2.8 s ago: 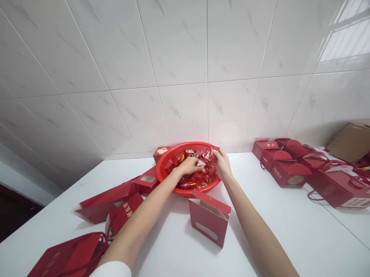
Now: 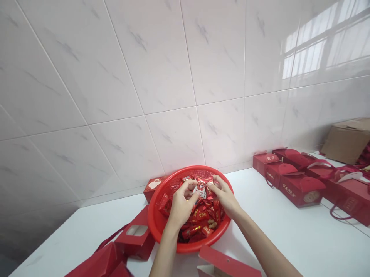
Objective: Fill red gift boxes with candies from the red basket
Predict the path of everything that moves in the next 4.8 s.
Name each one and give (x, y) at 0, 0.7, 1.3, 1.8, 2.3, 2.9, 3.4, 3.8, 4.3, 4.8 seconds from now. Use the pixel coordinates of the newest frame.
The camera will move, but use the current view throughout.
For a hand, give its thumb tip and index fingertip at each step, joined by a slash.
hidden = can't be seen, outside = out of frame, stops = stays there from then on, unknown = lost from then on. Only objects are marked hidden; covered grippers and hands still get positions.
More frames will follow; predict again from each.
red and white wrapped candy: (200, 188) (195, 184) (195, 182) (196, 183) hidden hidden hidden hidden hidden hidden
left hand: (201, 191)/(199, 185) (197, 189)/(196, 182) (199, 191)/(195, 180) (198, 189)/(194, 185) (189, 190)/(193, 182) (214, 230)/(221, 216) (215, 226)/(219, 201) (212, 227)/(213, 211) (213, 230)/(208, 221) (212, 230)/(207, 225)
right hand: (206, 181)/(208, 183) (208, 182)/(212, 182) (208, 182)/(208, 181) (211, 180)/(210, 182) (213, 180)/(215, 182) (215, 179)/(217, 180) (217, 178)/(219, 180) (216, 179)/(219, 181) (216, 179)/(218, 180) (215, 179)/(216, 179)

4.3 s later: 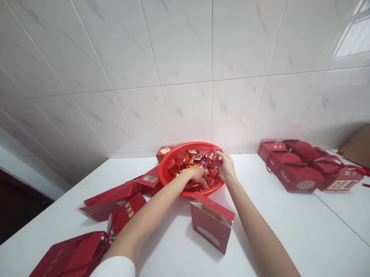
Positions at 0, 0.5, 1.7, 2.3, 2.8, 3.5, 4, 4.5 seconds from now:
left hand: (206, 190)/(204, 184) (205, 190)/(203, 187) (208, 189)/(204, 186) (208, 190)/(204, 184) (208, 191)/(206, 185) (208, 192)/(206, 186) (204, 184)/(203, 181) (186, 192)/(187, 197)
right hand: (216, 152)/(218, 153) (215, 152)/(216, 152) (215, 153)/(217, 155) (214, 153)/(216, 155) (211, 156)/(213, 157) (205, 171)/(202, 169) (205, 173)/(203, 172) (207, 169)/(203, 171)

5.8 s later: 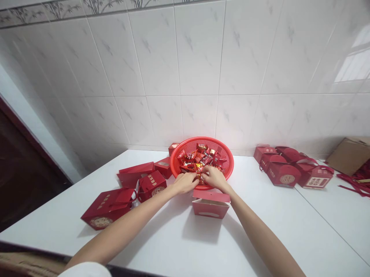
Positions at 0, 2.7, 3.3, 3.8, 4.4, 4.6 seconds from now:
left hand: (198, 180)/(197, 182) (205, 173)/(206, 170) (207, 161)/(206, 157) (200, 168)/(205, 155) (196, 177)/(191, 183) unknown
right hand: (204, 175)/(202, 175) (204, 168)/(203, 168) (206, 164)/(207, 156) (210, 161)/(210, 160) stops

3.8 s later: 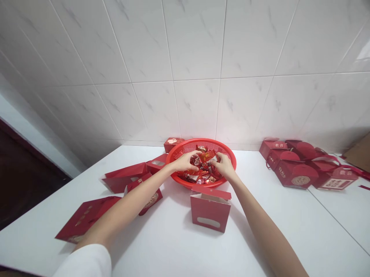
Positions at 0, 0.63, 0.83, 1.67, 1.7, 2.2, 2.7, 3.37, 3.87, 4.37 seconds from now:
left hand: (198, 170)/(204, 154) (194, 182)/(187, 188) unknown
right hand: (210, 161)/(210, 160) (209, 164)/(207, 161) (209, 162)/(208, 161) (218, 167)/(216, 167) (219, 168)/(217, 168) (220, 171)/(218, 172) (220, 171)/(217, 174) (210, 171)/(209, 172) (206, 176)/(207, 173) (209, 171)/(208, 170)

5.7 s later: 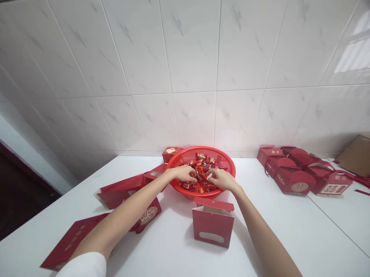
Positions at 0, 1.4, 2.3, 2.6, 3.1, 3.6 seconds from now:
left hand: (195, 184)/(194, 182) (206, 172)/(208, 160) (210, 163)/(208, 165) (200, 177)/(195, 177) (199, 194)/(200, 188) (204, 194)/(209, 189)
right hand: (211, 179)/(206, 177) (206, 172)/(208, 163) (211, 166)/(210, 164) (213, 164)/(214, 164) (212, 169)/(210, 162) (211, 177)/(208, 172)

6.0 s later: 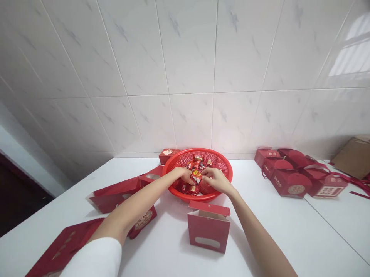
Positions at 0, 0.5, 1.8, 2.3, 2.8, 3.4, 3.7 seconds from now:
small red candy with white label: hidden hidden hidden hidden hidden (188, 164) (195, 162)
right hand: (203, 177)/(200, 177) (202, 173)/(200, 173) (204, 171)/(201, 166) (205, 173)/(203, 171) (206, 172)/(209, 173) (205, 171)/(204, 170) (204, 170)/(203, 168)

